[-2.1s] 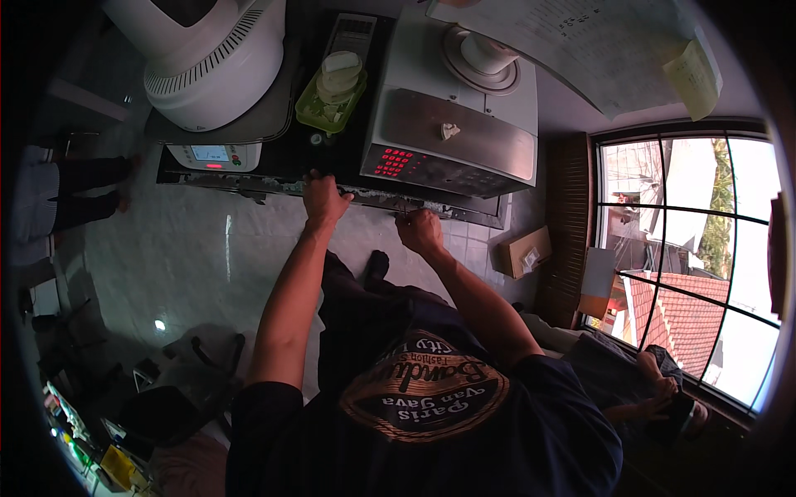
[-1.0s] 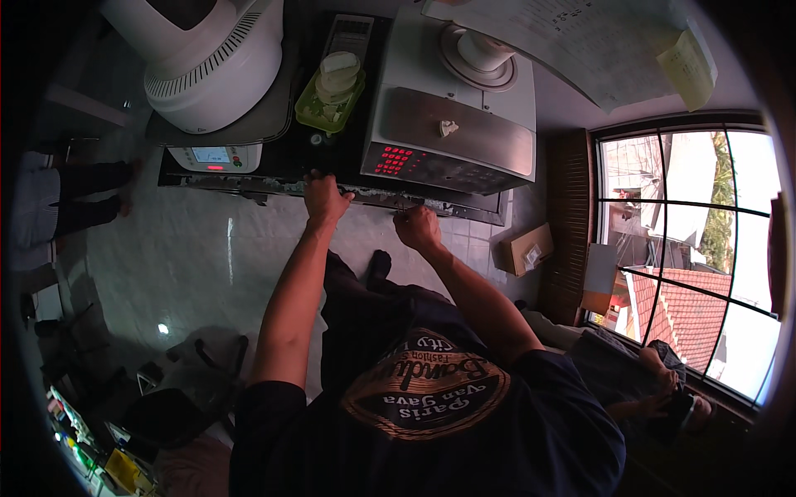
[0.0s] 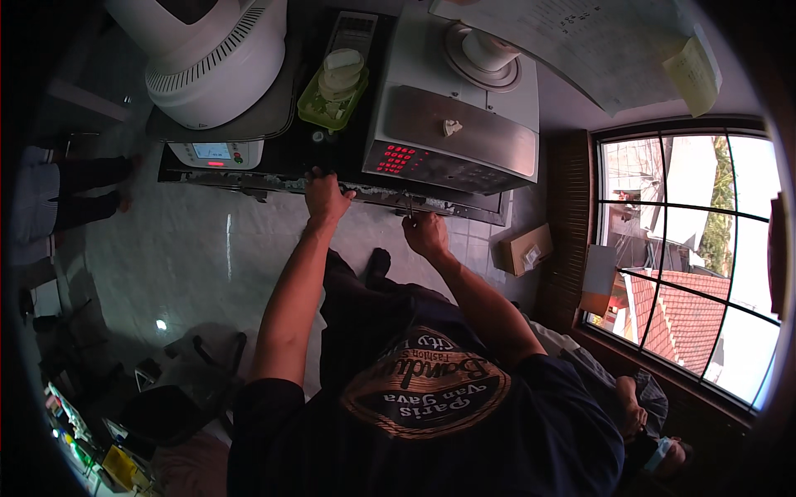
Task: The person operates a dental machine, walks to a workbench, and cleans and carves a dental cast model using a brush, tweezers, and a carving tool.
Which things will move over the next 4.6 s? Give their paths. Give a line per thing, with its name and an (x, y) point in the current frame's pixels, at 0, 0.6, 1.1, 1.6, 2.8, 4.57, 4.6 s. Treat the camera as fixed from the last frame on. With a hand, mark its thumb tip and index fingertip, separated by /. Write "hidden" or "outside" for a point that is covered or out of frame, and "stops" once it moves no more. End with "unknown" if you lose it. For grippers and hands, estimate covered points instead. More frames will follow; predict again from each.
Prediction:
curved metal tweezers: (410, 211) (410, 212) (420, 211) (417, 211) (413, 232) (440, 253) (443, 251)
left hand: (352, 190)/(333, 175) (398, 198)/(399, 190) (386, 189)/(384, 183) (373, 193)/(366, 200) (372, 223)/(368, 231) (408, 241)/(406, 242) (403, 242)/(400, 243)
right hand: (407, 214)/(412, 210) (407, 220)/(411, 222) (417, 215)/(418, 221) (420, 216)/(419, 217) (424, 239)/(426, 240) (453, 262)/(450, 262) (457, 261)/(454, 259)

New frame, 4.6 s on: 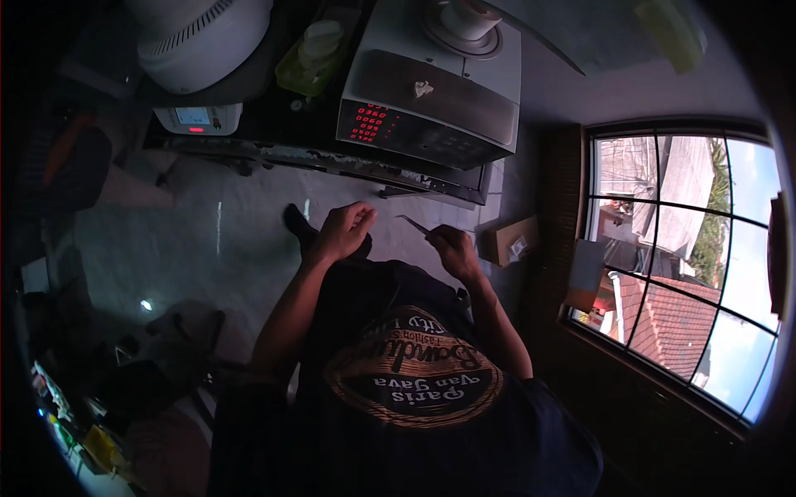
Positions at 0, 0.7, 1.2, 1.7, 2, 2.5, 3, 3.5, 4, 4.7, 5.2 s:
curved metal tweezers: (417, 225) (456, 246) (458, 250) (449, 304) (431, 291) (445, 281) (450, 298) (412, 243) (290, 231) (164, 194) (80, 180)
left hand: (374, 212)/(371, 214) (290, 254)/(283, 248) (303, 237)/(297, 228) (267, 293)/(261, 299) (264, 262)/(259, 260) (281, 242)/(281, 240) (268, 286)/(267, 286) (251, 229)/(251, 221) (197, 269)/(195, 258) (134, 259)/(134, 250) (84, 236)/(86, 229)
right hand: (430, 235)/(429, 234) (464, 251)/(460, 255) (469, 255)/(463, 257) (435, 296)/(429, 298) (438, 296)/(434, 302) (450, 281)/(439, 288) (454, 298)/(447, 306) (417, 247)/(411, 254) (290, 235)/(293, 240) (164, 193)/(166, 189) (79, 183)/(84, 179)

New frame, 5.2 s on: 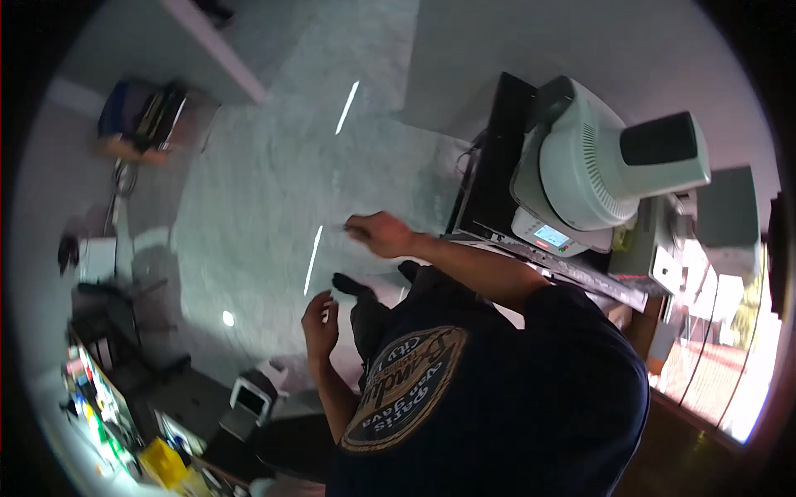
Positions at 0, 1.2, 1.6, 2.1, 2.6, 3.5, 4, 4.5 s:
curved metal tweezers: (345, 227) hidden (262, 278) (237, 255) (197, 250) (138, 249) (116, 281) (96, 342)
left hand: (333, 297)/(329, 287) (307, 285)/(311, 280) (286, 285)/(291, 280) (254, 261)/(261, 252) (178, 223)/(186, 216) (107, 287)/(112, 290) (99, 322)/(97, 325) (96, 354)/(96, 362)
right hand: (349, 233)/(347, 227) (287, 282)/(288, 272) (283, 295)/(283, 284) (256, 278)/(255, 269) (209, 252)/(207, 249) (138, 252)/(141, 250) (117, 281)/(119, 281) (95, 339)/(97, 338)

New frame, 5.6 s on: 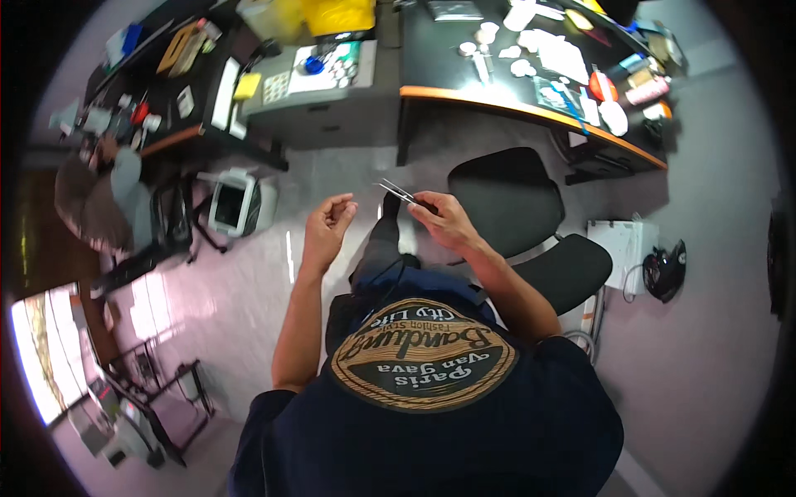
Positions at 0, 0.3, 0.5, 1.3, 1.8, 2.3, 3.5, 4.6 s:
curved metal tweezers: (403, 195) (350, 300) (323, 335) (221, 411) (173, 413) (161, 420) (132, 387) (124, 406)
left hand: (354, 206)/(354, 195) (328, 306)/(316, 287) (308, 349)/(306, 339) (225, 425)/(224, 422) (185, 423)/(186, 420) (179, 433)/(180, 432) (149, 418)/(153, 420) (156, 425)/(160, 427)
right hand: (412, 204)/(412, 208) (362, 301)/(366, 301) (327, 336)/(330, 333) (215, 406)/(221, 404) (166, 407)/(169, 403) (156, 417)/(158, 413) (134, 389)/(134, 384) (121, 404)/(122, 400)

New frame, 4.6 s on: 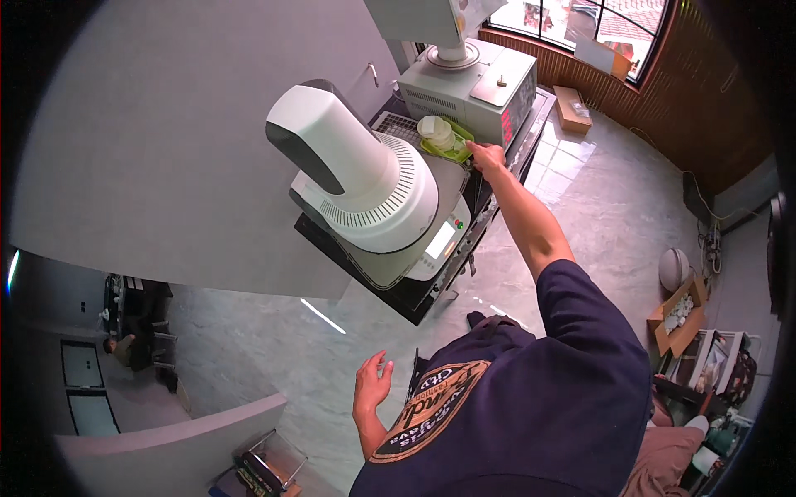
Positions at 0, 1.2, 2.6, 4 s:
left hand: (392, 360)/(384, 348) (407, 349)/(398, 338) (279, 465)/(286, 455) outside
right hand: (469, 141)/(476, 145) (493, 202)/(492, 209) (280, 443)/(297, 453) outside

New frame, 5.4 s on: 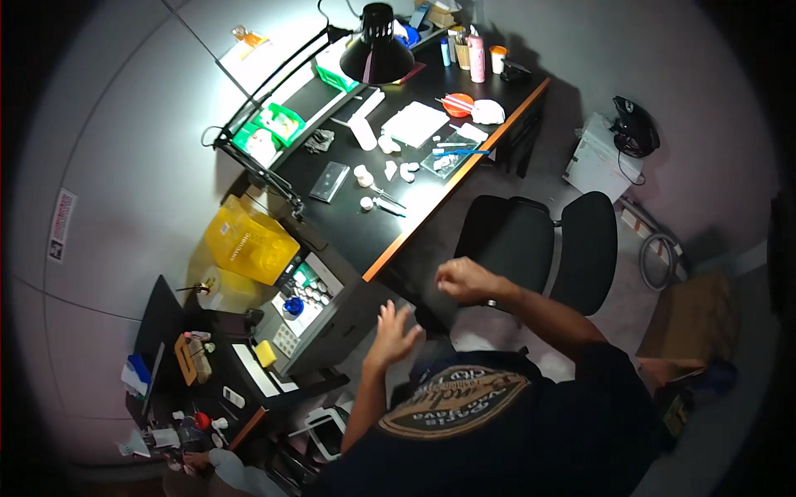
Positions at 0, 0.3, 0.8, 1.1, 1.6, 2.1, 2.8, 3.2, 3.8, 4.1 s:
left hand: (422, 333)/(411, 310) (389, 253)/(365, 233) (388, 246)/(366, 229) (386, 249)/(369, 234) (380, 241)/(366, 231) (368, 238)/(342, 245) (342, 252)/(320, 265) (334, 260)/(314, 274) stops
right hand: (442, 289)/(441, 286) (419, 216)/(417, 217) (413, 207)/(412, 203) (417, 215)/(414, 209) (420, 213)/(419, 209) (419, 207)/(414, 204) (467, 216)/(464, 214) (483, 154)/(483, 153) (460, 140)/(457, 138) (431, 140)/(428, 138)

